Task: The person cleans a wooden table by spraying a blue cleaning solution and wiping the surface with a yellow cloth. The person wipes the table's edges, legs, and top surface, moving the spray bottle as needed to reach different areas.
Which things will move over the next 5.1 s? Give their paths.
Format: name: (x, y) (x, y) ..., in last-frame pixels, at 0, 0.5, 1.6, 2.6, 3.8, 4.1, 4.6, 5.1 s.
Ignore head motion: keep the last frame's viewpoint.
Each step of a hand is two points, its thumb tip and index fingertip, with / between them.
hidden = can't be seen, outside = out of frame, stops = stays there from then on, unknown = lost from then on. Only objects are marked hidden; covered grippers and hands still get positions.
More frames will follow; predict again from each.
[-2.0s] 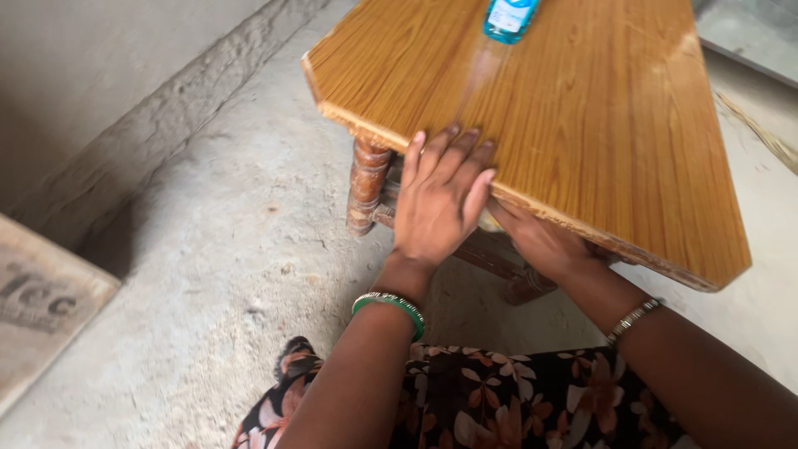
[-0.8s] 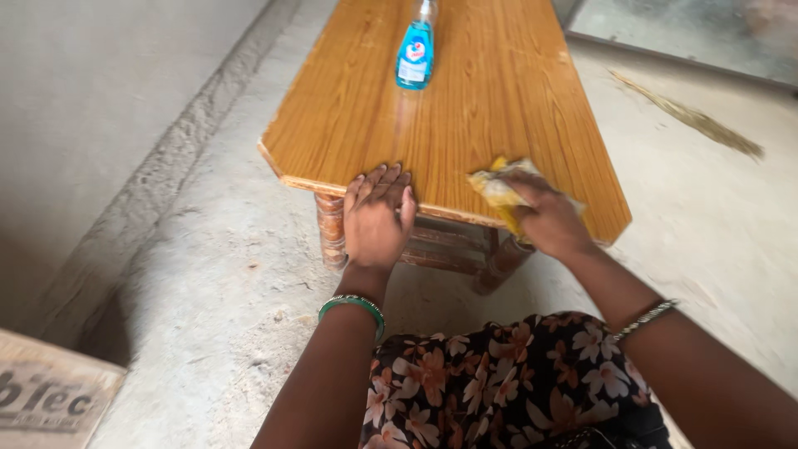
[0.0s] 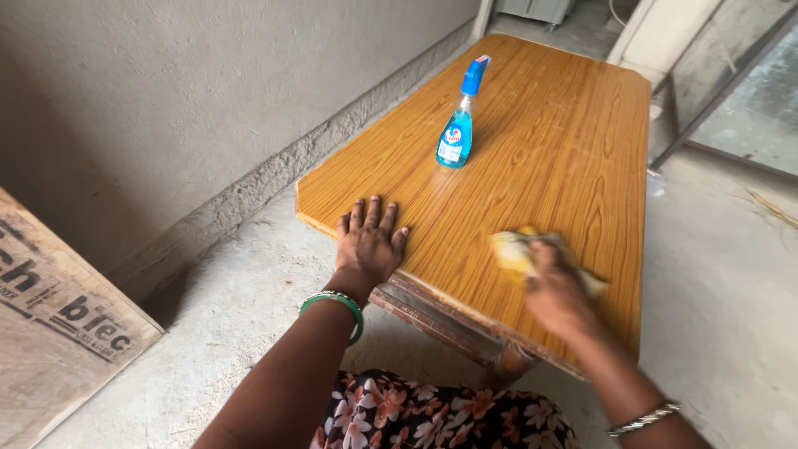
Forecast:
yellow cloth: (534, 256) (560, 236) (554, 236) (527, 173) (482, 212) (504, 191) (498, 175) (513, 149)
left hand: (404, 227)/(391, 202) (401, 223)/(393, 196) (401, 210)/(394, 185) (399, 209)/(386, 184) (400, 208)/(389, 185) (397, 209)/(389, 186) (436, 182)/(401, 138) (451, 140)/(435, 116)
right hand: (531, 283)/(538, 243) (558, 249)/(561, 231) (515, 238)/(522, 210) (546, 152)/(536, 154) (474, 229)/(469, 204) (494, 202)/(491, 183) (490, 194)/(483, 175) (493, 165)/(496, 145)

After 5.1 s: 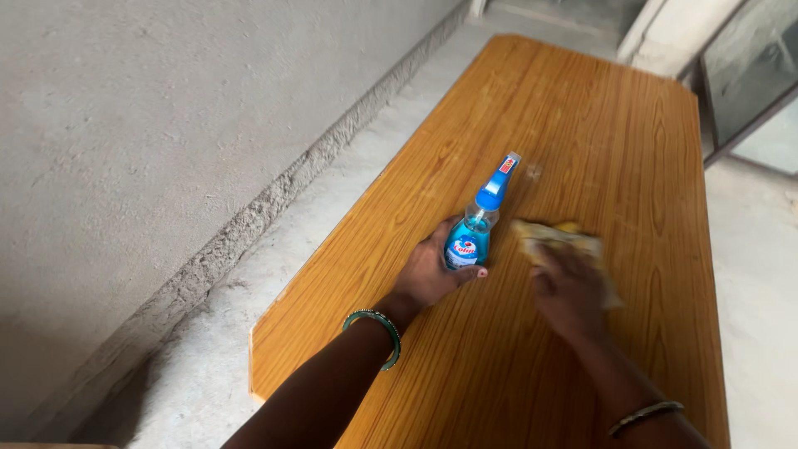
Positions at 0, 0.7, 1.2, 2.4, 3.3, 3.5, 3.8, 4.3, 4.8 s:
yellow cloth: (564, 249) (560, 224) (560, 219) (557, 231) (472, 184) (535, 174) (481, 202) (523, 180) (571, 230)
blue spray bottle: (475, 228) (440, 204) (443, 214) (479, 235) (463, 231) (464, 231) (460, 238) (460, 237) (469, 241)
left hand: (486, 275)/(456, 220) (451, 228)/(424, 209) (455, 240)/(425, 215) (503, 259)/(459, 248) (486, 254)/(443, 245) (485, 255)/(443, 245) (478, 258)/(435, 244) (478, 260)/(441, 248) (491, 264)/(450, 256)
right hand: (535, 270)/(539, 243) (532, 242)/(541, 218) (539, 236)/(544, 213) (553, 263)/(537, 236) (468, 207)/(457, 186) (517, 198)/(513, 174) (475, 240)/(459, 213) (510, 201)/(508, 178) (571, 267)/(558, 239)

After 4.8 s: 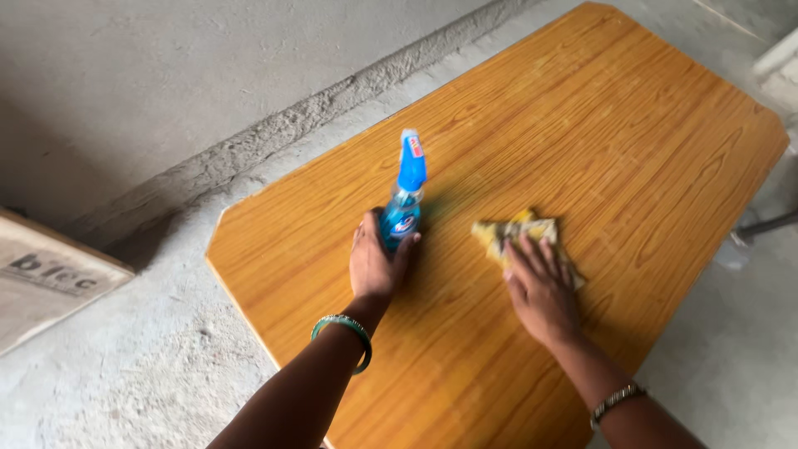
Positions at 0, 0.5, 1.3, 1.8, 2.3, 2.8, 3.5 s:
yellow cloth: (526, 241) (581, 275) (578, 290) (554, 232) (544, 254) (619, 214) (638, 205)
blue spray bottle: (403, 208) (420, 243) (420, 250) (421, 256) (424, 255) (430, 252) (430, 256)
left hand: (417, 239)/(384, 216) (446, 270)/(406, 254) (446, 272)/(403, 254) (444, 272)/(403, 255) (448, 272)/(407, 255) (456, 265)/(419, 261) (464, 266)/(424, 267)
right hand: (508, 276)/(510, 245) (562, 310)/(560, 277) (561, 322)/(562, 286) (542, 262)/(539, 229) (545, 291)/(535, 260) (602, 238)/(601, 210) (623, 231)/(621, 202)

